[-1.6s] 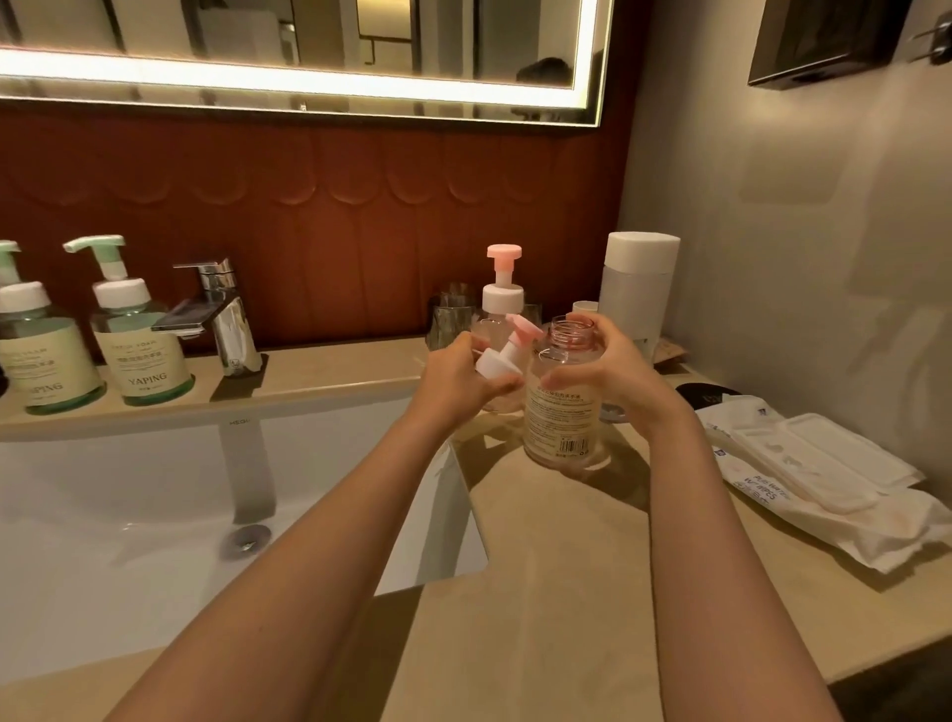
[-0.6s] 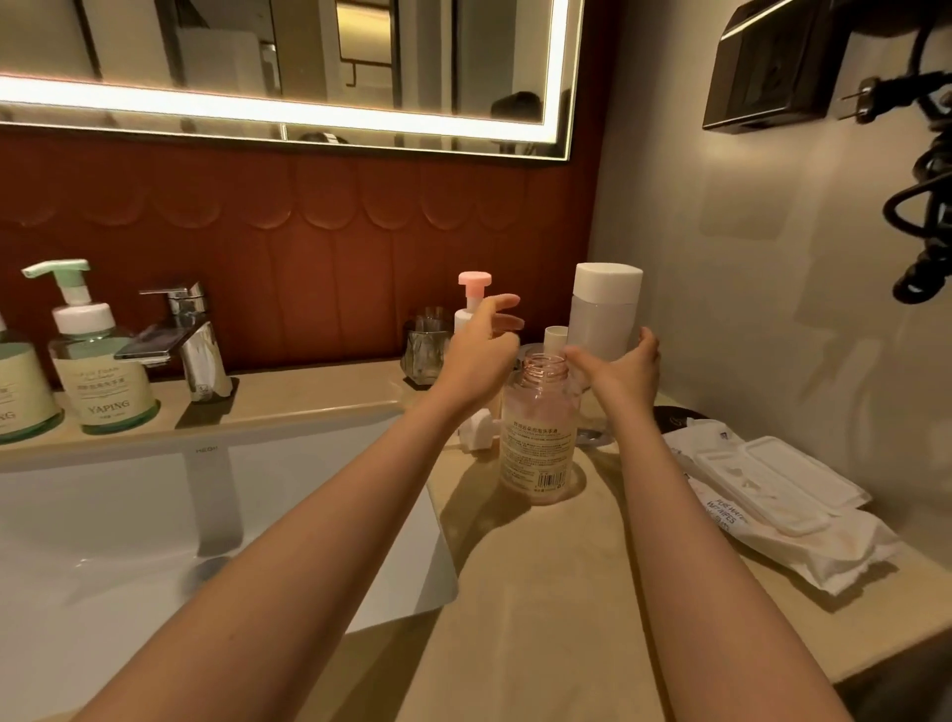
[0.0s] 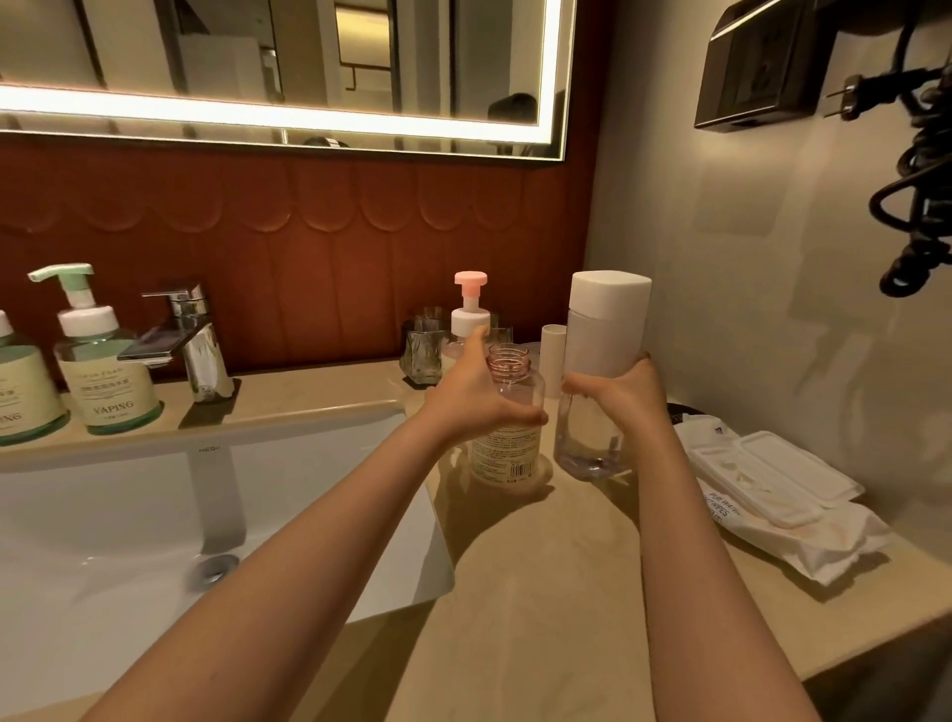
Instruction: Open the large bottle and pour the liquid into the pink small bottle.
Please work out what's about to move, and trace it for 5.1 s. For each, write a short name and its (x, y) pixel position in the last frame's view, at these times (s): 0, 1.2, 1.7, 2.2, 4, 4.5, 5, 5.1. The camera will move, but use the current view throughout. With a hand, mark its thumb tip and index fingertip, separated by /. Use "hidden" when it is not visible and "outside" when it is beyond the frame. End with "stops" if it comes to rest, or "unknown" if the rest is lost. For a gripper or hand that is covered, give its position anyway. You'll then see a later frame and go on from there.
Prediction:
large clear bottle: (601, 383) (611, 430) (612, 428) (616, 428) hidden (626, 416) (627, 421) (640, 425)
white bottle cap: (610, 292) (639, 310) (634, 315) (641, 313) (656, 308) (651, 306) (634, 254) (618, 266)
left hand: (551, 415)/(489, 318) (673, 313)/(635, 266) (659, 333)/(619, 270) (647, 323)/(623, 262) (689, 315)/(611, 267) (675, 325)/(634, 297) (686, 247)/(594, 229) (666, 252)/(580, 250)
right hand: (561, 377)/(610, 352) (570, 387)/(629, 357) (574, 401)/(629, 355) (565, 386)/(633, 365) unknown

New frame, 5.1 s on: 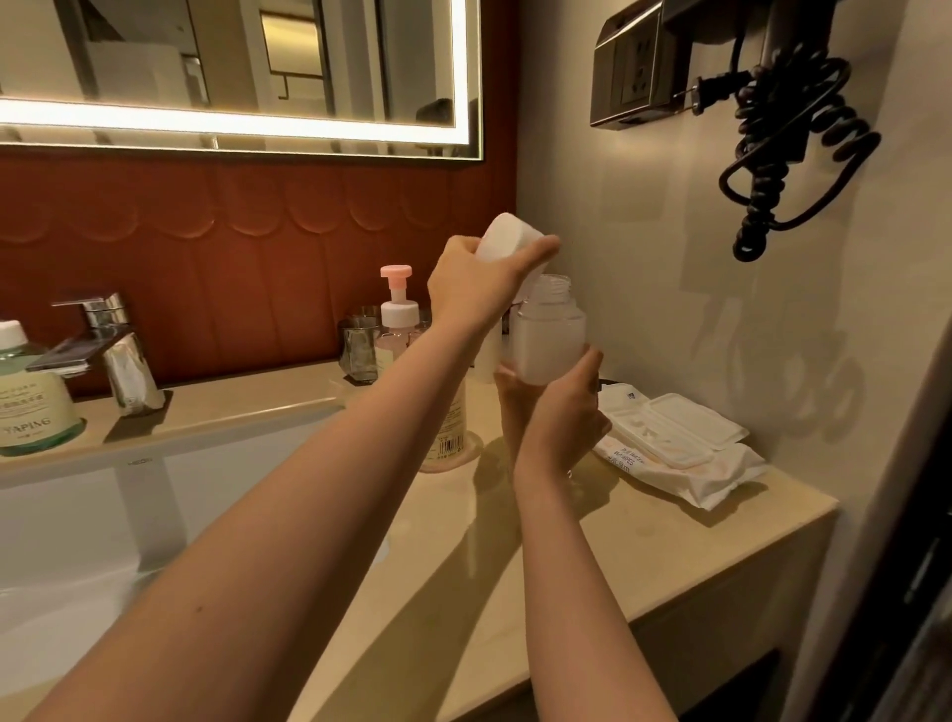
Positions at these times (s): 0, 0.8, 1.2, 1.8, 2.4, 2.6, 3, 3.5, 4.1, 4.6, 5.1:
large clear bottle: (546, 387) (599, 388) (594, 389) (581, 386) (542, 384) (538, 381) (568, 371) (579, 361) (574, 343) (572, 339) (567, 336)
white bottle cap: (510, 244) (523, 384) (521, 423) stops
left hand: (554, 230)/(487, 235) (520, 356)/(512, 380) (535, 427)/(499, 399) (435, 342)/(373, 296) (467, 415)/(407, 364) (468, 421)/(405, 361) (464, 429)/(410, 370) (468, 431)/(414, 364) (460, 428)/(405, 363) stops
right hand: (513, 367)/(585, 352) (556, 360)/(629, 348) (557, 359)/(626, 348) (541, 361)/(612, 344) (487, 371)/(551, 330) (491, 383)/(539, 325) (540, 389)/(547, 317) (561, 397)/(541, 314) (551, 376)/(525, 298) (545, 363)/(521, 291) (537, 360)/(513, 290)

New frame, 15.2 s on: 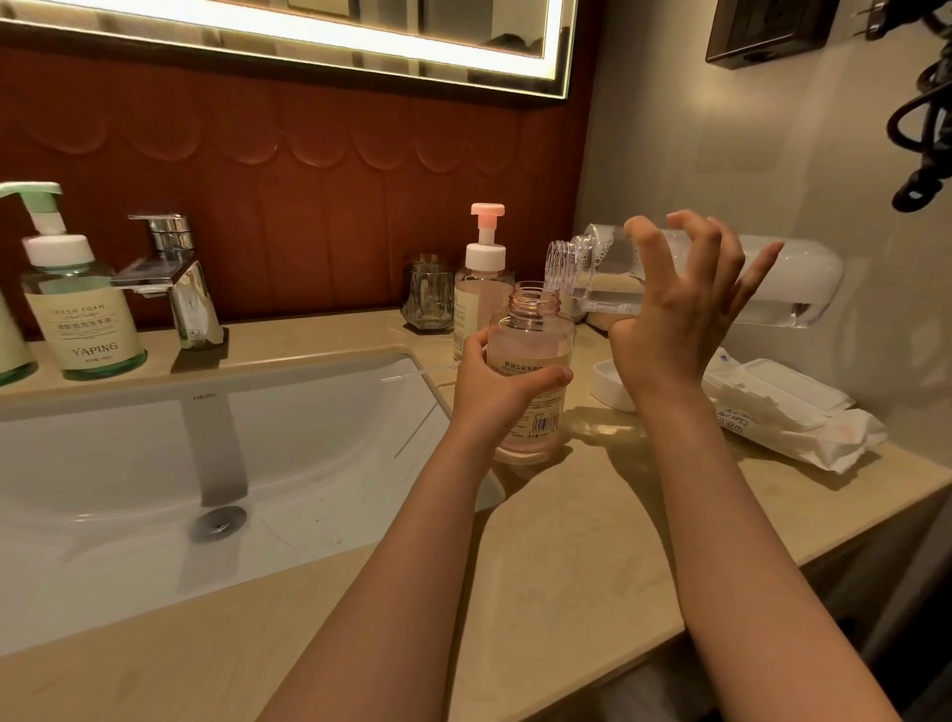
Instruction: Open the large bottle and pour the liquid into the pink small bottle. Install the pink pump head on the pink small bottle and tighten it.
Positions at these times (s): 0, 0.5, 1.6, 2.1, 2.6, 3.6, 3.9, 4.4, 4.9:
small pink bottle: (531, 371) (530, 371) (532, 373) (524, 370) (531, 372) (418, 355) (414, 354) (365, 390) (378, 382)
pink and white pump head: hidden hidden hidden hidden hidden (487, 358) (488, 365) (495, 327) (537, 260)
large clear bottle: (696, 275) (695, 275) (678, 297) (664, 301) (649, 331) stops
left hand: (567, 366)/(504, 323) (565, 366)/(501, 325) (581, 378)/(514, 319) (553, 378)/(499, 326) (530, 378)/(525, 343) (468, 343)/(384, 324) (460, 347)/(375, 327) (402, 388)/(322, 366) (410, 390)/(348, 344)
right hand: (653, 301)/(636, 221) (649, 300)/(636, 221) (638, 318)/(637, 235) (599, 295)/(674, 234) (605, 304)/(687, 271) (483, 370)/(475, 315) (487, 370)/(478, 328) (480, 338)/(492, 290) (511, 299)/(504, 254)

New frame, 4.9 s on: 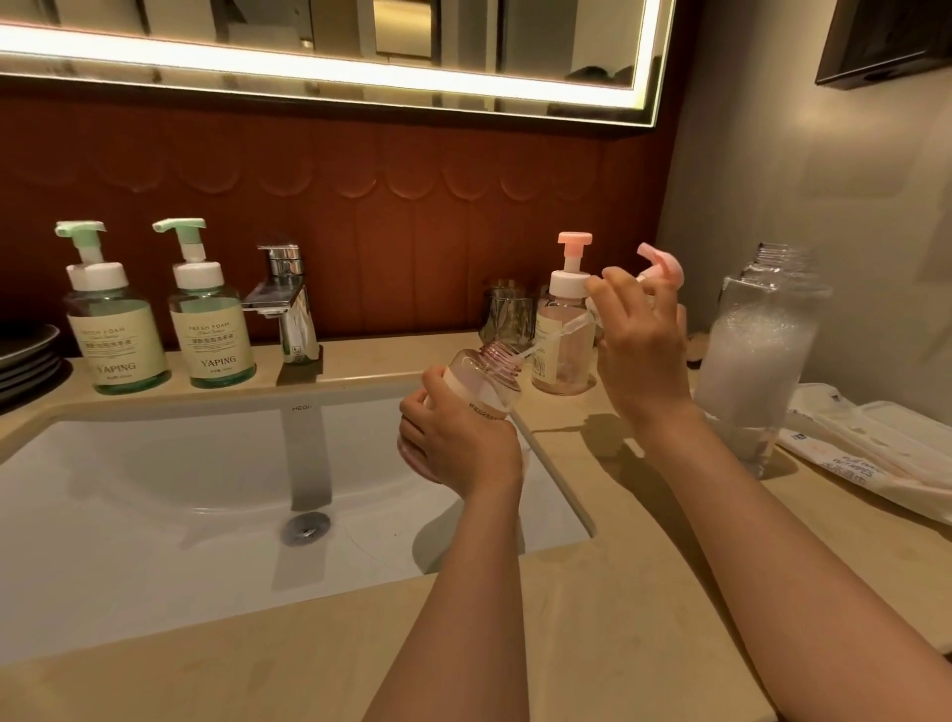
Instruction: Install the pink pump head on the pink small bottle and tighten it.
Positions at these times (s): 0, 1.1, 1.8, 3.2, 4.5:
small pink bottle: (464, 405) (529, 378) (592, 406) stops
pink and white pump head: (631, 290) (539, 284) (606, 307) stops
left hand: (494, 415)/(439, 367) (575, 375)/(507, 334) (634, 411)/(579, 359) (634, 409)/(567, 351) (632, 408)/(567, 352)
right hand: (600, 329)/(597, 284) (546, 294)/(570, 268) (580, 331)/(585, 295) (571, 320)/(585, 275) (574, 319)/(589, 282)

